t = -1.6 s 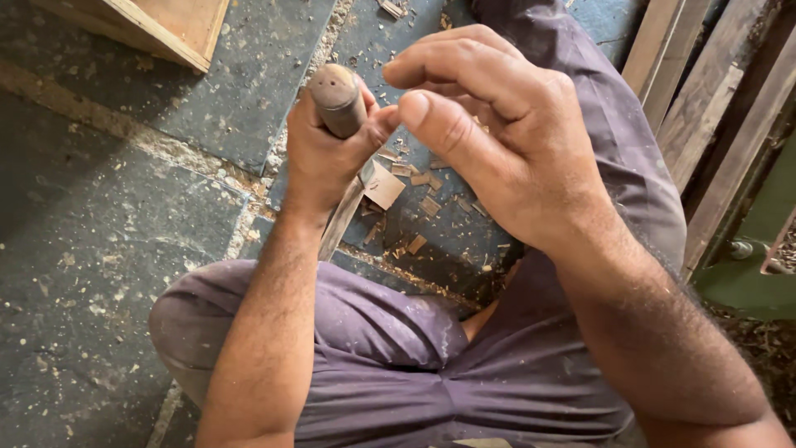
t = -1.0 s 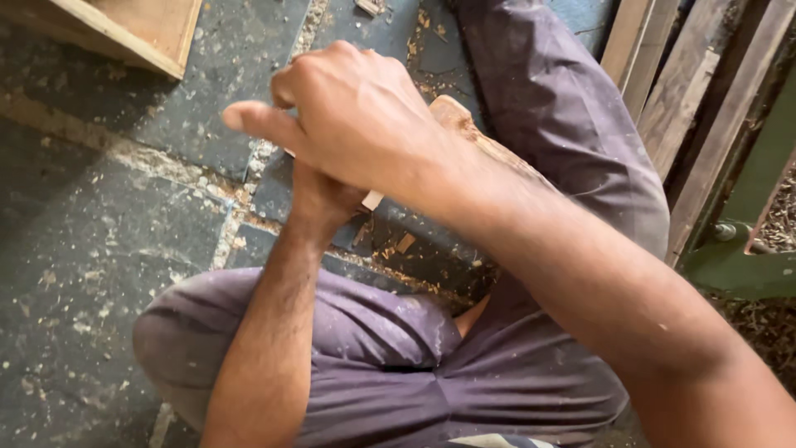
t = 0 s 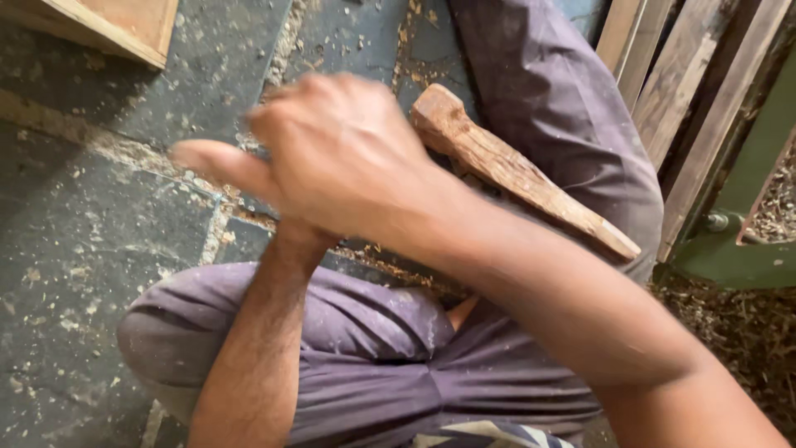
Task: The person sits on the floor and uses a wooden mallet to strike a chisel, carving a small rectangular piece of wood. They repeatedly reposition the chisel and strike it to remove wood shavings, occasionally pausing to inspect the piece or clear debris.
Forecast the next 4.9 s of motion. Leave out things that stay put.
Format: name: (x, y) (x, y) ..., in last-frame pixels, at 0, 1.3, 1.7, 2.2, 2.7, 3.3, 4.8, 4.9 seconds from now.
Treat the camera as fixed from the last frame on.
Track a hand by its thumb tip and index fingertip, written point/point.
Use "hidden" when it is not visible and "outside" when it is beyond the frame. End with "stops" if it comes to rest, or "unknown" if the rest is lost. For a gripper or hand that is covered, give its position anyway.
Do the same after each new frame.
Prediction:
wooden-handled chisel: hidden hidden hidden hidden (340, 158) hidden (400, 183) (412, 181)
left hand: (272, 147)/(313, 127) (310, 159)/(335, 135) (316, 179)/(319, 139) (342, 159)/(335, 117) (377, 140)/(356, 135) (369, 171)/(343, 129) (396, 191)/(375, 146) (382, 179)/(343, 139)
right hand: (188, 163)/(302, 177) (193, 181)/(261, 163) (188, 178)/(291, 159) (221, 243)/(237, 156) (326, 56)/(363, 92) (161, 134)/(285, 154) (410, 212)/(407, 175) (416, 209)/(416, 188)

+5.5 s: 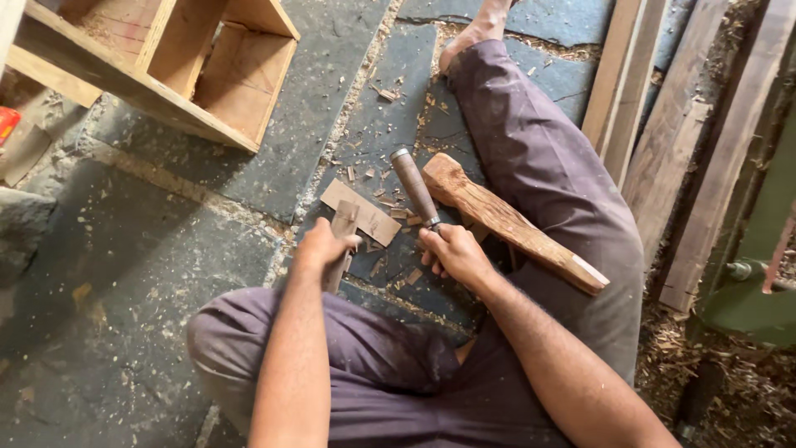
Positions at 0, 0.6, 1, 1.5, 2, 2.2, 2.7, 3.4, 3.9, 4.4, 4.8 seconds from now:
wooden-handled chisel: (429, 217) (408, 220) (328, 177) (324, 176) (302, 176) (326, 186) (327, 191) (328, 198) (450, 232) stops
wooden mallet: (501, 219) (501, 219) (488, 209) (510, 216) (493, 203) (472, 139) (431, 187) (524, 210) stops
left hand: (355, 243)/(326, 228) (377, 217)/(350, 201) (354, 168)/(341, 161) (353, 160)/(338, 163) (322, 155)/(313, 162) (354, 175)/(340, 180) (379, 202)/(371, 187) (317, 170)/(329, 171) (381, 215)/(377, 211) (316, 183)/(284, 160) (420, 267)/(398, 223)
right hand: (424, 232)/(425, 249) (403, 240)/(406, 258) (449, 212)/(464, 171) (489, 245)/(509, 201) (483, 240)/(502, 186) (459, 226)/(487, 156) (441, 239)/(446, 173) (377, 263)/(376, 199) (445, 256)/(442, 259) stops

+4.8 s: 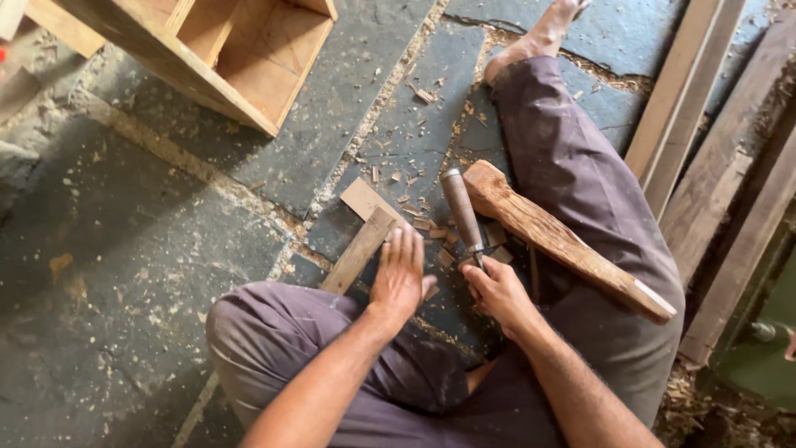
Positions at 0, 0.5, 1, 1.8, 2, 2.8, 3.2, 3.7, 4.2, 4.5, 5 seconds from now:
wooden-handled chisel: (473, 244) (477, 242) (475, 248) (469, 248) (463, 251) (324, 175) (338, 176) (373, 188) (362, 191) (356, 192) (347, 181)
left hand: (436, 280)/(417, 233) (442, 300)/(430, 271) (358, 270)/(338, 229) (365, 265)/(358, 255) (394, 263)/(361, 244) (350, 163)/(349, 161) (368, 164)/(359, 162) (404, 183)/(387, 167) (388, 186)/(380, 159) (390, 192)/(382, 181) (380, 165)/(361, 168)
right hand: (465, 269)/(462, 277) (468, 268)/(473, 280) (468, 277)/(472, 289) (466, 272)/(470, 287) (459, 271)/(459, 290) (432, 159)/(420, 157) (419, 154)/(411, 153) (357, 118)/(353, 119) (272, 173)/(326, 166) (286, 149)/(314, 146) (362, 130)/(369, 144)

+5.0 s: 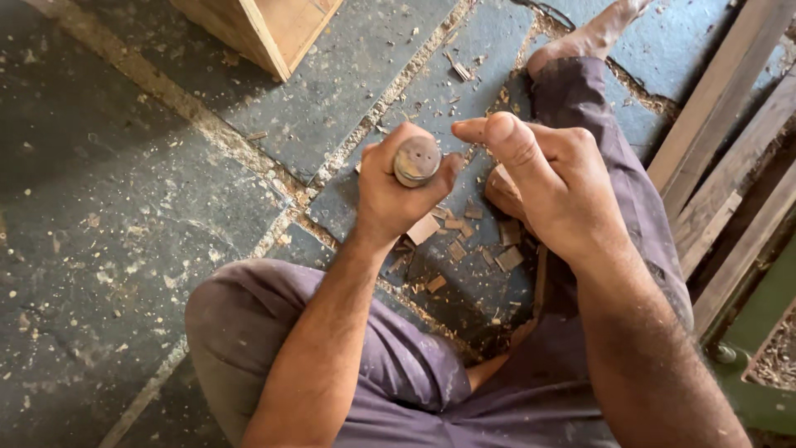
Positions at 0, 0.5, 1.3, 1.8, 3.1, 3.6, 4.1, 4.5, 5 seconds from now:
wooden-handled chisel: (413, 169) (441, 197) (396, 197) (419, 180) hidden (411, 190) (415, 184) (418, 179) (423, 173)
left hand: (459, 159)/(434, 158) (483, 204)/(469, 174) (441, 187)/(423, 183) (464, 176)/(442, 170) (422, 186)/(425, 168) (444, 188)/(437, 171) (460, 178)/(456, 149) (452, 186)/(445, 151) (460, 169)/(449, 152)
right hand: (499, 126)/(464, 135) (500, 162)/(457, 128) (498, 122)/(461, 117) (518, 143)/(464, 149) (312, 196)/(386, 198) (419, 136)/(400, 130) (345, 125)/(415, 175) (334, 127)/(405, 158) (440, 123)/(415, 118)

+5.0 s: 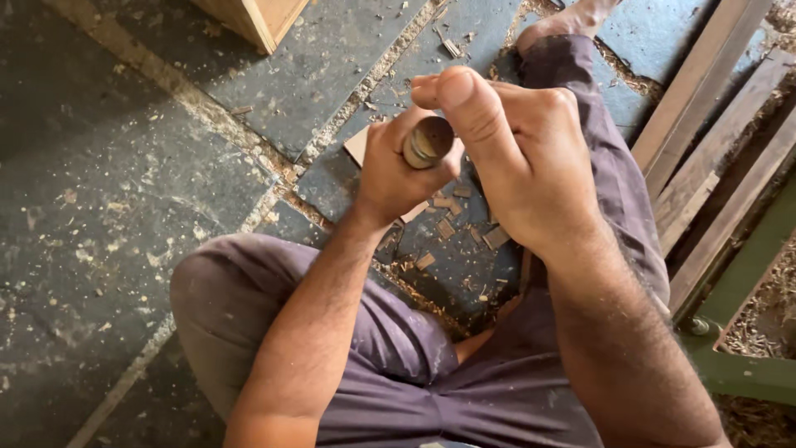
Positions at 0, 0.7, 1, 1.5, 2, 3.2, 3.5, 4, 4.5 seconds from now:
wooden-handled chisel: (420, 149) (414, 156) (412, 158) (408, 162) (483, 229) (481, 226) (473, 223) (426, 203) (411, 167)
left hand: (459, 146)/(448, 128) (459, 166)/(436, 114) (450, 168)/(434, 124) (441, 158)/(427, 156) (385, 207)/(365, 187) (357, 242)/(333, 207) (369, 242)/(334, 208) (452, 178)/(438, 173) (456, 165)/(434, 165)
right hand: (449, 84)/(418, 86) (308, 105)/(401, 144) (312, 102)/(396, 141) (471, 115)/(457, 74) (470, 262)/(469, 255) (470, 264)/(467, 260) (462, 257)/(461, 261) (459, 248)/(473, 222) (528, 248)/(553, 198)

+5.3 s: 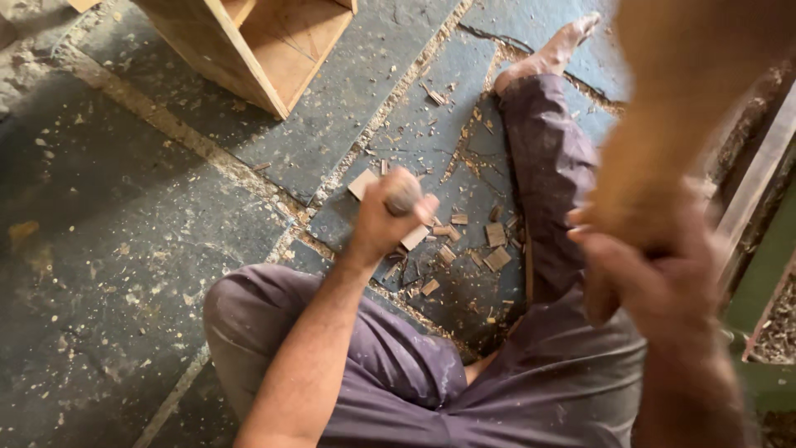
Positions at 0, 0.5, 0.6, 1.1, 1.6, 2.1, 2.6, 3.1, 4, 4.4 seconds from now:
wooden-handled chisel: (399, 203) (400, 211) (369, 202) (402, 212) (467, 243) (472, 250) (428, 242) (374, 176) hidden hidden
wooden mallet: (665, 124) (483, 204) (494, 215) (542, 251) stops
narrow wooden strip: hidden hidden hidden (340, 260) (364, 256) (365, 252) (373, 245) (388, 231) hidden hidden
left hand: (435, 202)/(411, 209) (425, 218)/(416, 207) (393, 186)/(387, 186) (400, 175)/(415, 178) (381, 265)/(353, 240) (368, 260)/(362, 243) (402, 198)/(397, 186) (392, 156)/(382, 154) (369, 194)/(385, 200) (353, 182)/(384, 194)
right hand: (601, 243)/(635, 174) (491, 273)/(506, 201) (497, 268)/(511, 201) (418, 299)/(431, 228) (459, 274)/(457, 278) (462, 280)/(462, 289) (441, 266)/(441, 253) (487, 218)/(488, 203) (315, 173)/(384, 198) (307, 173)/(389, 206)

